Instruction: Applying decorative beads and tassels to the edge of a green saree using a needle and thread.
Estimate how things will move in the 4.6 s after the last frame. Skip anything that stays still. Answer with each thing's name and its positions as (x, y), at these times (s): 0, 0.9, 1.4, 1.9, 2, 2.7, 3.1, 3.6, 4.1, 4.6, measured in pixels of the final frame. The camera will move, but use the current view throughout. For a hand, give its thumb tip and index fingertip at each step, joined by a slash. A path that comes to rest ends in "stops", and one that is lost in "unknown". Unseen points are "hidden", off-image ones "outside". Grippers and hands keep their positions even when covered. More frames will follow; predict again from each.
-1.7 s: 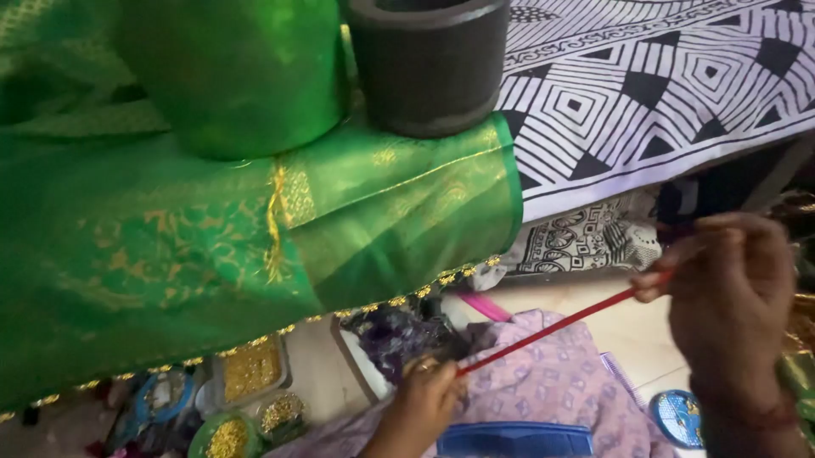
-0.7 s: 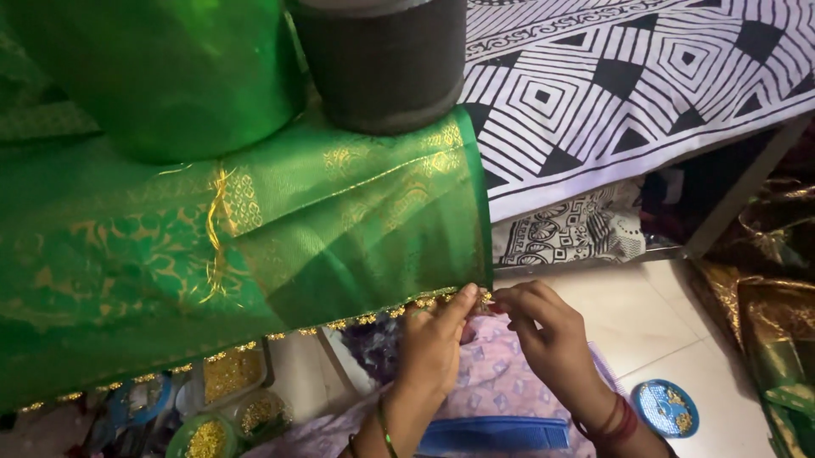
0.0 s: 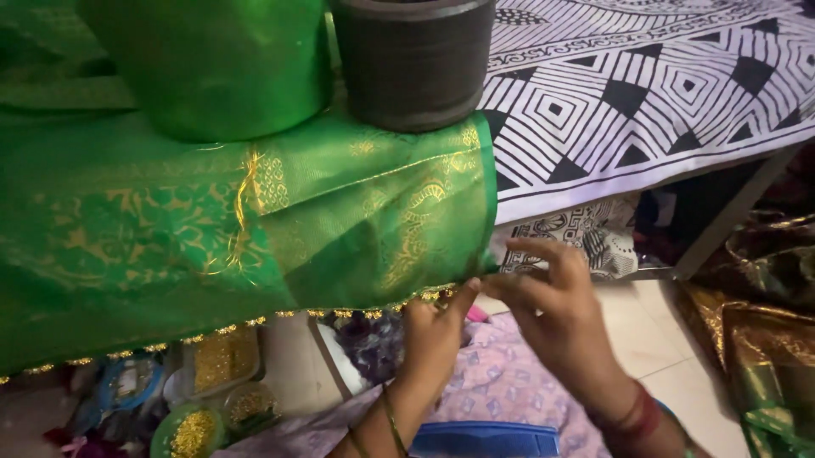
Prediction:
red thread bundle: hidden (503, 226) (573, 198) (634, 317) (558, 336) (496, 311) (504, 302) (511, 304) (491, 313) (484, 320)
sewing needle: hidden hidden hidden (794, 327) (657, 373) hidden hidden hidden hidden hidden
left hand: (474, 286)/(478, 296) (471, 266)/(494, 267) (469, 271)/(494, 281) (490, 318)/(495, 313) (468, 326)/(467, 326) (443, 325)/(456, 306) (478, 305)/(466, 316) (462, 320)/(460, 303) (471, 318)/(461, 328) (472, 315)/(470, 315)
right hand: (493, 289)/(488, 277) (573, 106)/(567, 116) unknown

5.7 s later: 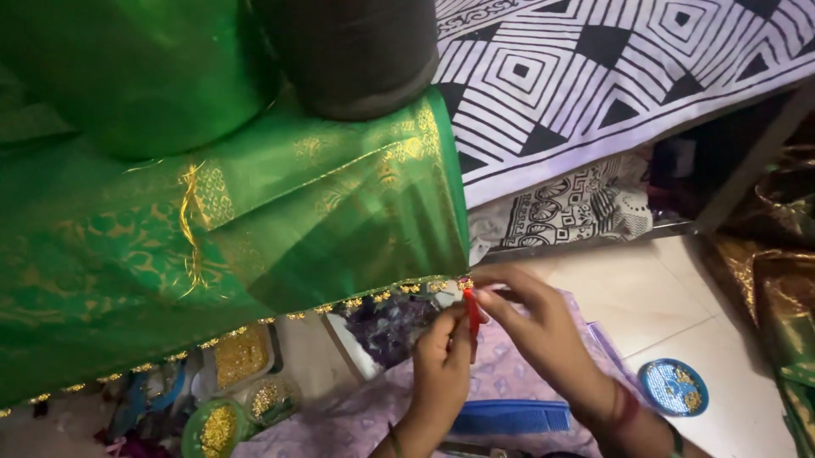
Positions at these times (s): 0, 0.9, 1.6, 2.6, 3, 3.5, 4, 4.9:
red thread bundle: (472, 318) (492, 312) (492, 324) (483, 327) (462, 322) (460, 319) (467, 338) (442, 306)
blue plastic comb: (503, 416) (503, 416) (503, 416) (503, 416) (503, 416) (503, 416) (503, 416) (483, 405)
left hand: (469, 321)/(480, 313) (474, 278)/(484, 283) (461, 306)/(458, 303) (453, 305)/(452, 299) (456, 304)/(470, 306) (442, 317)/(435, 295) (473, 289)/(486, 287) (446, 262)/(461, 272)
right hand: (480, 297)/(477, 279) (506, 339)/(496, 350) (516, 352)/(507, 372) (503, 358)/(504, 374) (474, 346)/(462, 349) (467, 295)/(456, 300) (474, 305)/(460, 314) (509, 406)/(482, 391)

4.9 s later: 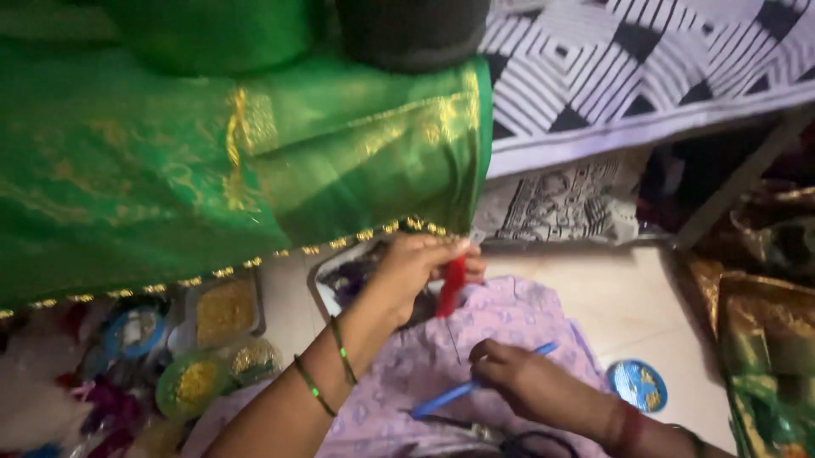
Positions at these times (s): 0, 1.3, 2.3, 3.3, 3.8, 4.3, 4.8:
red thread bundle: (452, 284) (448, 312) (462, 304) (476, 288) (479, 263) (478, 282) hidden
blue plastic comb: (478, 383) (549, 270) (553, 342) (463, 364) stops
left hand: (462, 241)/(472, 254) (468, 255)/(475, 264) (468, 251)/(479, 262) (478, 261)/(479, 275) (481, 275)/(478, 269) (488, 259)/(491, 259) (485, 243)/(488, 241)
right hand: (501, 386)/(477, 370) (526, 294)/(501, 274) (522, 369)/(511, 371) (487, 268)/(474, 268) (495, 252)/(473, 256) (492, 267)/(475, 263) (505, 242)/(502, 230)

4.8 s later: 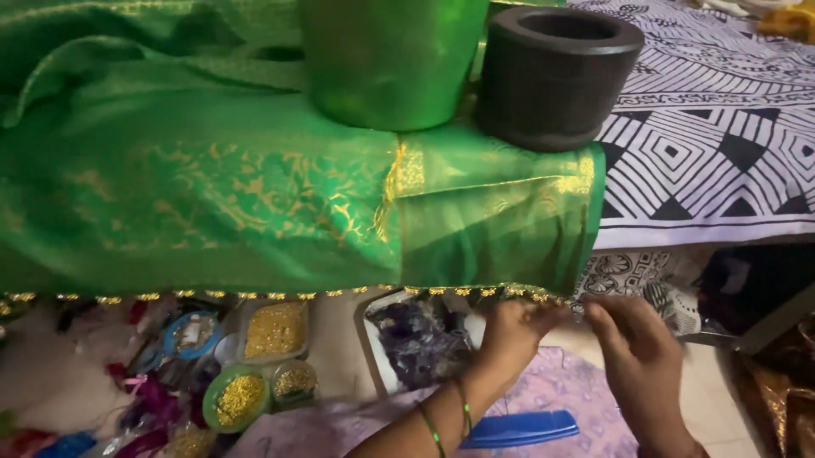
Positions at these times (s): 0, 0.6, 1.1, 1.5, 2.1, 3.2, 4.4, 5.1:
red thread bundle: hidden hidden hidden hidden (523, 351) (513, 361) (523, 363) (507, 333)
thin gold thread strand: (388, 193) (388, 193) (412, 224) (559, 353) hidden hidden hidden hidden
left hand: (564, 312)/(566, 310) (561, 314)/(540, 304) (567, 317)/(550, 325) (562, 322)/(566, 327) (528, 309)/(538, 315) (542, 326)/(541, 330) (541, 330)/(545, 332) (526, 326)/(518, 325)
right hand: (591, 315)/(588, 302) (431, 286)/(436, 278) (422, 277)/(424, 267) (571, 363)/(573, 358) outside (569, 375)/(566, 367) (556, 328)/(552, 290) (528, 322)/(518, 314)

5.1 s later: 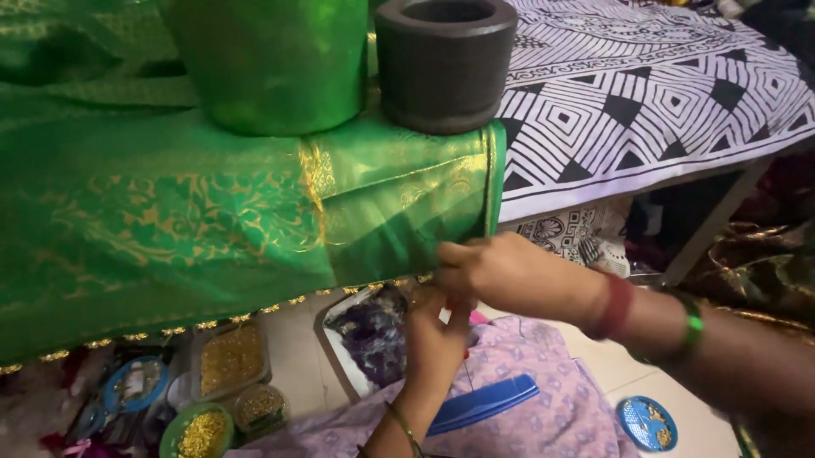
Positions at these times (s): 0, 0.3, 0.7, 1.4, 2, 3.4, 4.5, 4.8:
red thread bundle: (452, 308) (466, 309) (471, 328) (480, 321) (487, 315) (497, 306) (498, 296) (499, 294)
left hand: (468, 298)/(461, 298) (480, 303)/(482, 299) (477, 306)/(479, 301) (477, 302)/(478, 285) (492, 307)/(486, 305) (501, 313)/(498, 305) (493, 301)/(491, 298) (499, 306)/(501, 304)
right hand: (465, 294)/(455, 288) (485, 282)/(460, 260) (523, 306)/(515, 299) (473, 282)/(474, 278) (507, 296)/(499, 296) (503, 292)/(502, 296) (513, 306)/(505, 287) (520, 310)/(518, 292)

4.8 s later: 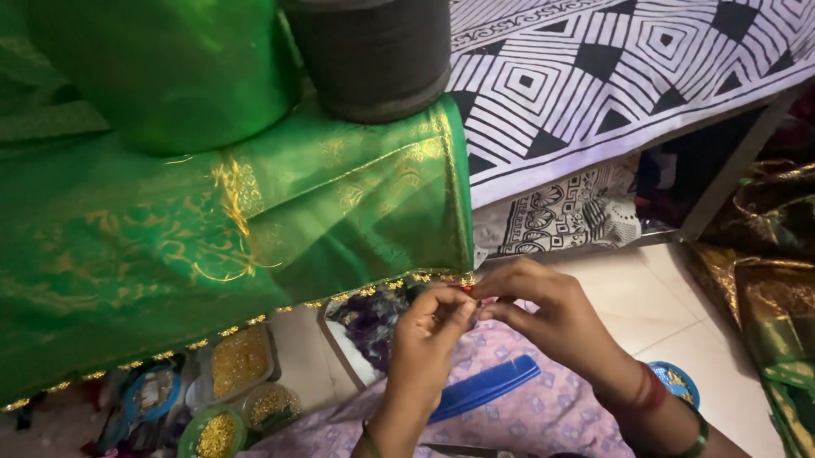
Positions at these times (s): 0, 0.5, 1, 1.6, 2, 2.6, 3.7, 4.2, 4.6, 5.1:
red thread bundle: (467, 293) (477, 292) (472, 302) (474, 294) (467, 302) (456, 314) (472, 287) (469, 290) (456, 312) (463, 317)
black-handled scissors: hidden hidden hidden hidden hidden hidden (513, 445) (535, 416) (554, 392) (577, 361)
thin gold thread strand: hidden (481, 296) (476, 282) (476, 281) hidden hidden hidden hidden hidden hidden
left hand: (468, 307)/(470, 303) (492, 317)/(488, 308) (448, 293)/(452, 278) (460, 286)/(455, 289) (483, 300)/(481, 293) (463, 305)/(458, 296) (473, 303)/(470, 302) (460, 271)/(457, 273) (449, 290)/(446, 292) (450, 295)/(447, 298)
right hand: (485, 314)/(481, 294) (491, 300)/(492, 304) (497, 298)/(498, 293) (511, 289)/(499, 278) (501, 291)/(489, 275) (477, 307)/(466, 286) (488, 326)/(487, 320) unknown

